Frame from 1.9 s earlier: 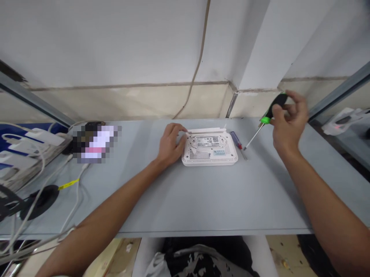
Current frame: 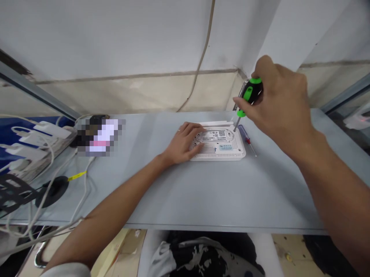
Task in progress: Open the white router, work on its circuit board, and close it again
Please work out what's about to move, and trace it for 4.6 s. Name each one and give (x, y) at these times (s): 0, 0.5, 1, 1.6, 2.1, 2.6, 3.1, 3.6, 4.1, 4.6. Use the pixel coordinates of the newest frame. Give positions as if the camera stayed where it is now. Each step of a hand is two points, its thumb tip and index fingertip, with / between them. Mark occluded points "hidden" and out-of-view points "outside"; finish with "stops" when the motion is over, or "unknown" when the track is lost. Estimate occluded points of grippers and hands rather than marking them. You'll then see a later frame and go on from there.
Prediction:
right hand: (233, 99)/(242, 84) (234, 93)/(253, 86) (250, 100)/(245, 92) (248, 101)/(243, 72) (246, 94)/(248, 78) (247, 88)/(240, 79) (241, 94)/(249, 65) (243, 92)/(253, 59) (245, 86)/(247, 70) (242, 88)/(243, 73)

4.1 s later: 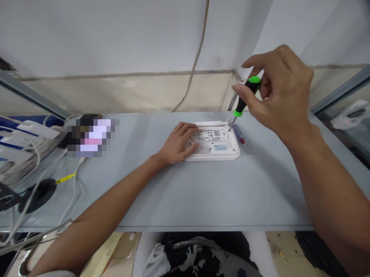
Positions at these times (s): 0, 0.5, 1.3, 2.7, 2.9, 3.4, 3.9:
right hand: (239, 88)/(240, 73) (236, 90)/(237, 75) (248, 88)/(246, 71) (255, 98)/(240, 68) (252, 94)/(236, 76) (241, 96)/(232, 87) (227, 106)/(241, 99)

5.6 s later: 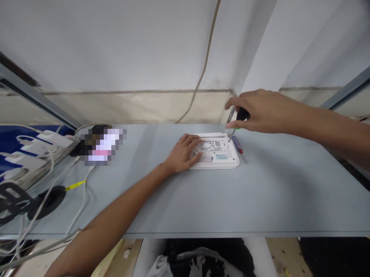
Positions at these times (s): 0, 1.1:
left hand: (202, 154)/(205, 143) (199, 143)/(199, 146)
right hand: (232, 124)/(229, 114) (246, 97)/(248, 91)

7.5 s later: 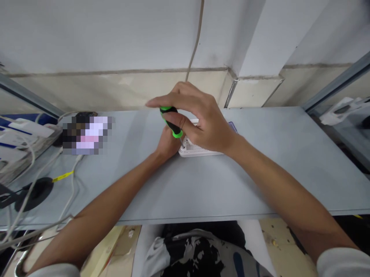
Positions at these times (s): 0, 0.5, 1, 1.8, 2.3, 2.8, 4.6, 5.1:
right hand: (163, 113)/(147, 110) (164, 114)/(147, 108) (162, 115)/(149, 112) (168, 109)/(147, 109) (160, 115)/(148, 113) (166, 111)/(143, 103) stops

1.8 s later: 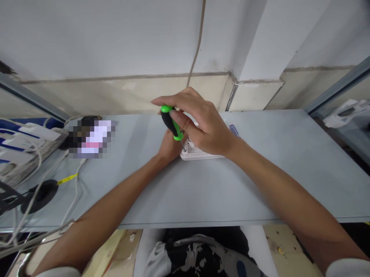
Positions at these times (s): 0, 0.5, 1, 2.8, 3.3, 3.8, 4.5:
green and black screwdriver: (177, 134) (176, 135) (174, 134) (177, 133) (174, 134) (172, 124) (199, 82)
right hand: (169, 115)/(148, 115) (161, 121)/(149, 119) (167, 117)/(145, 110) (163, 121)/(146, 110) (165, 122)/(147, 111) (172, 112)/(151, 92) (221, 63)/(221, 22)

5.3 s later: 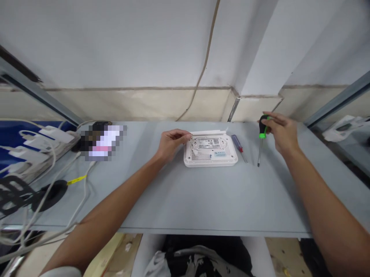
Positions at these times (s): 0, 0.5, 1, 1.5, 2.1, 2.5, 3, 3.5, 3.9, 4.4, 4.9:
white router: (210, 149) (210, 149) (210, 149) (210, 149) (211, 147) (206, 145) (202, 143) (199, 141) (200, 142) (201, 143) hidden
green and black screwdriver: (262, 135) (253, 143) stops
small blue and red screwdriver: (241, 149) (241, 149) (241, 149) (241, 149) (241, 143) (244, 136) (240, 142) (235, 142) (235, 150) (238, 160) (238, 158)
small screw: (191, 135) hidden hidden hidden hidden hidden (226, 132) stops
left hand: (193, 136)/(191, 135) (230, 124)/(231, 123) (233, 131)/(234, 128) (221, 126)/(221, 128) (199, 158)/(205, 142) (192, 153)/(201, 139) (188, 147)/(196, 135) (185, 145)/(192, 134) (192, 153)/(193, 136) (193, 157)/(192, 137) unknown
right hand: (262, 118)/(263, 111) (248, 133)/(245, 128) (247, 133)/(243, 128) (245, 131)/(243, 128) (237, 142)/(233, 133) (251, 130)/(248, 120) (244, 136)/(246, 134) (243, 139)/(242, 136) (244, 152)/(237, 152) (249, 167)/(241, 160) (245, 162)/(240, 159)

